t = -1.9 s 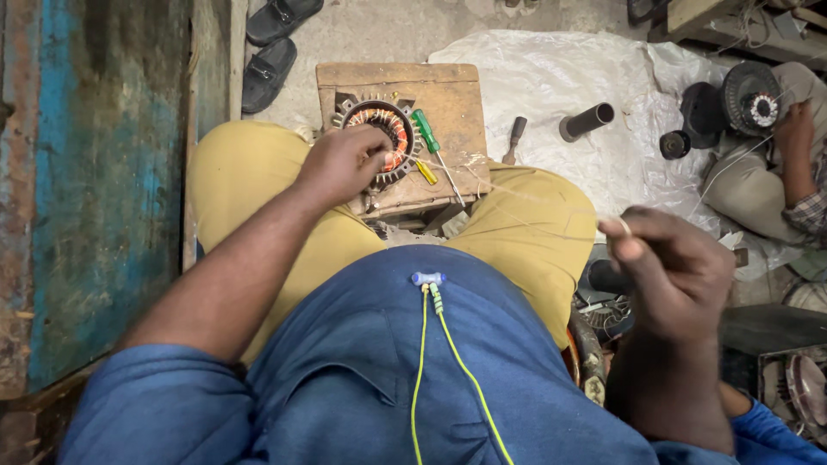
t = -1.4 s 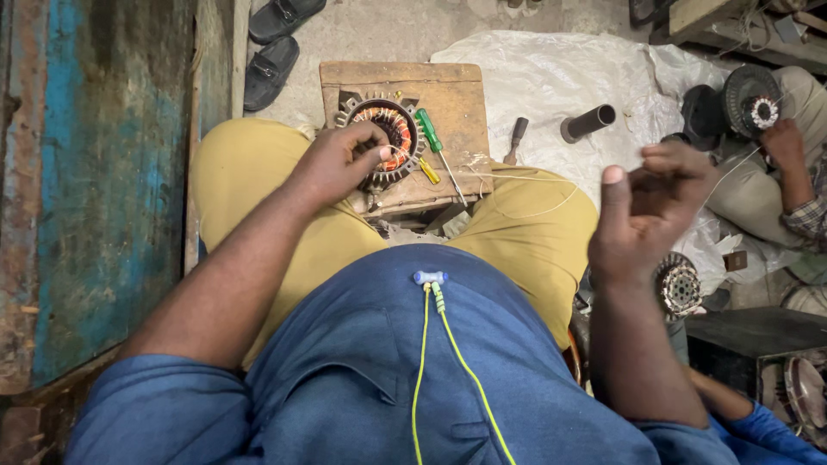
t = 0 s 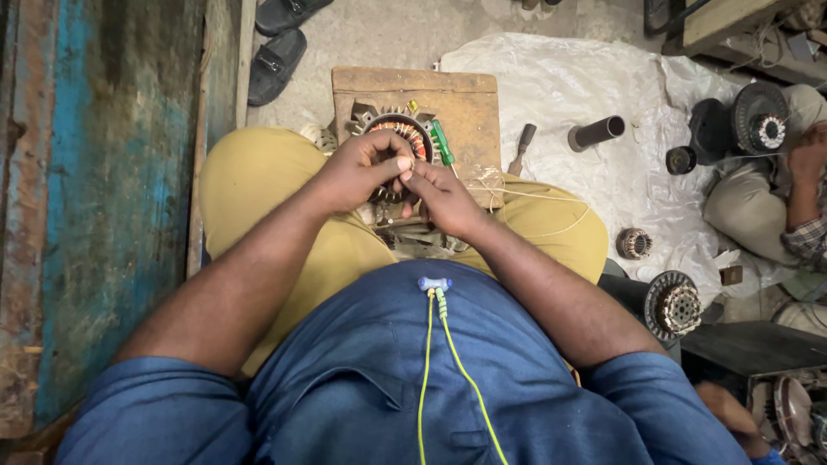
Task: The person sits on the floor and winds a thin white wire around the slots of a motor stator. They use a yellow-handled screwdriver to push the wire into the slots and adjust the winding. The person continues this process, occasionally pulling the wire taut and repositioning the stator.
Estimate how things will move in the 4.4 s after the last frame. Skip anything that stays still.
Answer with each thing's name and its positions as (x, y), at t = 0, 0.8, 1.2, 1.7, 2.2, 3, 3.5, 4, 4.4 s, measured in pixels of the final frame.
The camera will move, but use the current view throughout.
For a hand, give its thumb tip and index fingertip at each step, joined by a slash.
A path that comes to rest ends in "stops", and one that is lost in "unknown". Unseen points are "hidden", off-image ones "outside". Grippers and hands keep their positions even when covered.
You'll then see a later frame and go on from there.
motor stator with copper windings: (394, 149) (394, 149) (394, 149) (407, 157) (406, 158) (407, 158) (413, 160) (425, 160) (423, 154)
thin white wire: (530, 195) (535, 208) (549, 214) (559, 225) (564, 231) (567, 223) (561, 217) (565, 207) (564, 215)
left hand: (408, 164)/(407, 166) (414, 173)/(415, 173) (426, 189)/(422, 181) (415, 163)/(358, 109) (390, 158)/(370, 113) (391, 152)/(380, 104) (406, 144)/(426, 101) (419, 151)/(435, 90) (411, 155)/(380, 116)
right hand: (407, 176)/(401, 191) (419, 188)/(407, 185) (447, 212)/(440, 205) (446, 230)/(439, 221) (451, 238)/(442, 230) (453, 239)/(442, 228) (446, 233)/(438, 223) (456, 215)/(445, 206) (452, 218)/(443, 211)

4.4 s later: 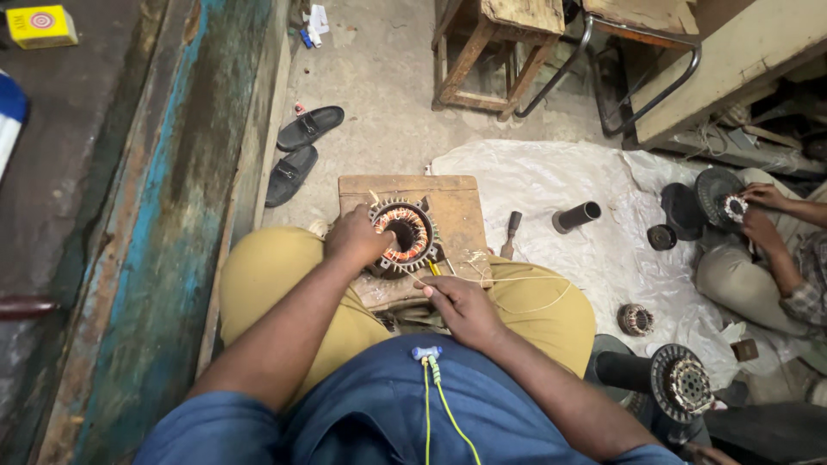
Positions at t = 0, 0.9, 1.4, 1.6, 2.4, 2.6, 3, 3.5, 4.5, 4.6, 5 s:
motor stator with copper windings: (402, 236) (403, 254) (400, 247) (395, 247) (391, 252) (391, 251) (390, 252) (392, 252) (405, 263) stops
thin white wire: (523, 279) (520, 273) (512, 267) (509, 275) (503, 263) (503, 265) (504, 267) (508, 272) (388, 257) (404, 253) (410, 248)
left hand: (391, 238)/(363, 209) (408, 235)/(394, 203) (390, 274)/(355, 215) (390, 263)/(357, 221) (380, 257)/(381, 216) (380, 256)/(379, 216) (379, 254)/(379, 214) (378, 252)/(379, 214) (212, 210)/(233, 239) (197, 209)/(222, 239) (148, 192)/(169, 230)
right hand: (427, 290)/(420, 285) (427, 288)/(422, 285) (416, 278)/(411, 293) (417, 273)/(413, 291) (410, 263)/(402, 273) (407, 264)/(396, 272) (407, 263)/(402, 275) (405, 270)/(392, 276) (528, 287)/(528, 280) (568, 281)/(570, 277) (659, 283)/(662, 288)

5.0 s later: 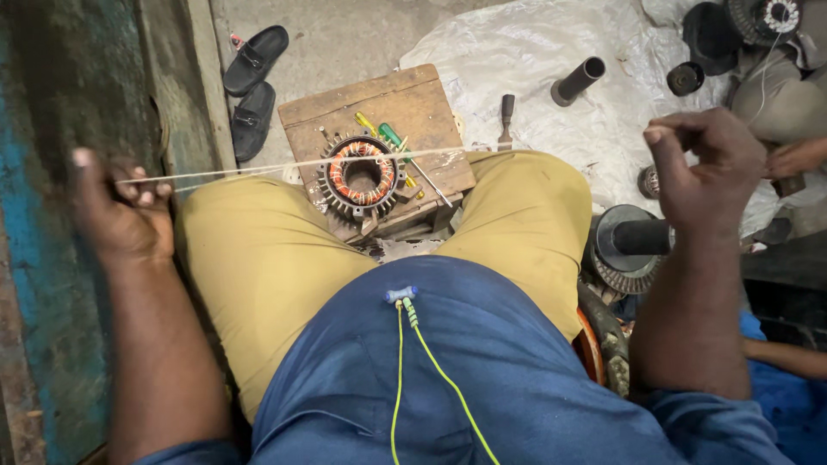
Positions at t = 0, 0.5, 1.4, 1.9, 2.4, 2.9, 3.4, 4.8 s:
thin white wire: (362, 158) (413, 169) (230, 205) (230, 206) (219, 197) (220, 197) (228, 196) (239, 200)
left hand: (77, 158)/(119, 194) (180, 167)/(182, 194) (396, 259)/(404, 249) (370, 242)/(380, 239) (391, 249)/(401, 240) (418, 257)/(427, 248) (415, 242)/(418, 256) (321, 195)/(339, 218)
right hand: (658, 134)/(663, 140) (717, 134)/(711, 116) (440, 278)/(432, 276) (466, 266)/(460, 255) (483, 242)/(489, 212) (445, 256)/(448, 243) (449, 246)/(448, 244) (492, 221)/(484, 224)

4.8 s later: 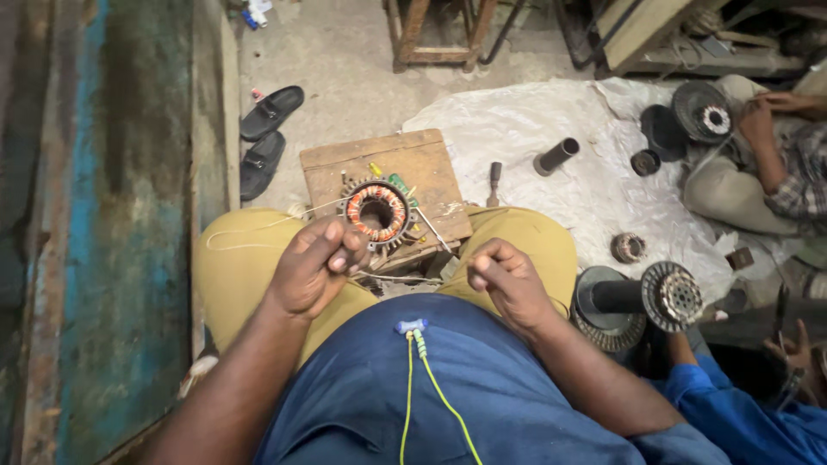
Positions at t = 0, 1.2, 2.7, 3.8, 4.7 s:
thin white wire: (255, 229) (245, 227) (246, 221) (222, 229) (220, 229)
left hand: (331, 228)/(346, 249) (407, 265)/(410, 278) (395, 271)/(403, 261) (323, 220)/(316, 216) (335, 224)/(330, 216)
right hand: (479, 260)/(472, 263) (430, 273)/(434, 269) (430, 244)/(426, 234) (371, 234)/(365, 221) (379, 226)/(382, 220)

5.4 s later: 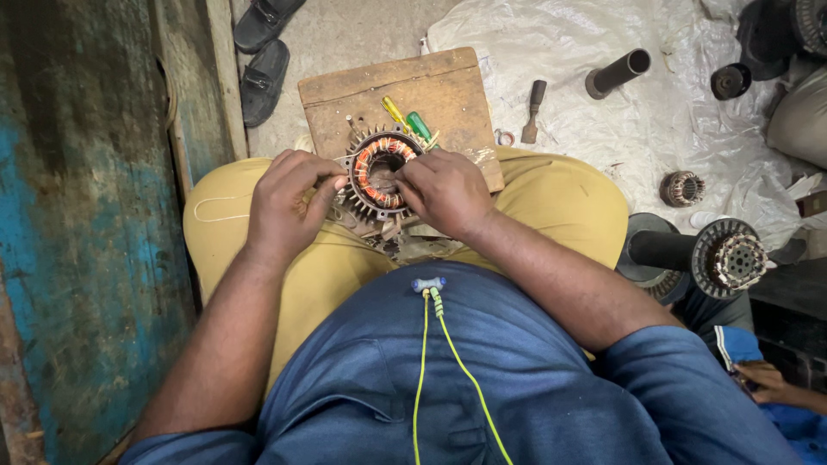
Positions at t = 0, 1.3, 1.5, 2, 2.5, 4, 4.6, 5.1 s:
motor stator with copper windings: (385, 172) (374, 177) (371, 176) (366, 180) (374, 181) stops
thin white wire: (220, 200) (220, 205) (212, 206) (216, 209) (219, 210) (239, 207) stops
left hand: (341, 180)/(338, 173) (311, 144)/(312, 138) (313, 153)/(316, 145) (313, 150)/(313, 142) (355, 190)/(350, 175) (357, 196)/(356, 188) (355, 189)/(353, 184) (350, 192)/(350, 188)
right hand: (399, 186)/(407, 179) (375, 177)/(382, 169) (375, 183)/(384, 177) (379, 184)/(383, 175) (384, 184)/(389, 176) (386, 184)/(390, 179) (386, 182)/(390, 177) (388, 176)/(393, 172)

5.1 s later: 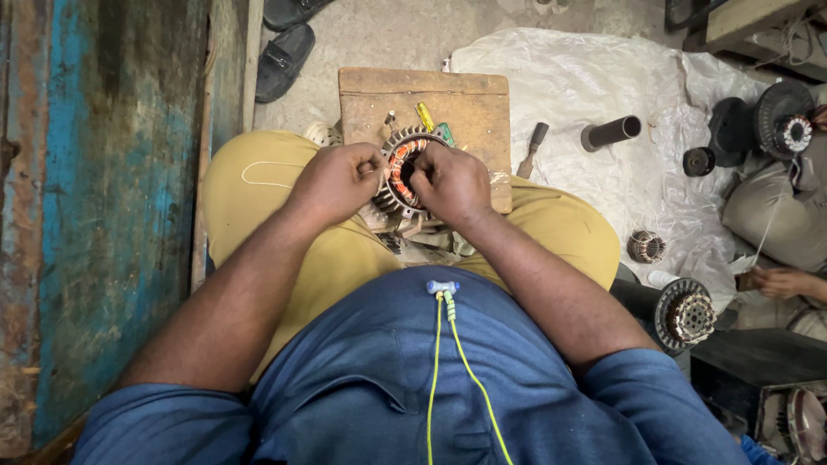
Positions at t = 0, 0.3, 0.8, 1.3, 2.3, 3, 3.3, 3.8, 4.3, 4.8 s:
left hand: (379, 176)/(379, 172) (381, 176)/(380, 172) (374, 184)/(376, 174) (372, 184)/(377, 172) (372, 186)/(376, 171) (373, 186)/(375, 176) (374, 185)/(375, 175) (379, 183)/(375, 177) (377, 183)/(376, 177) (372, 160)/(363, 155)

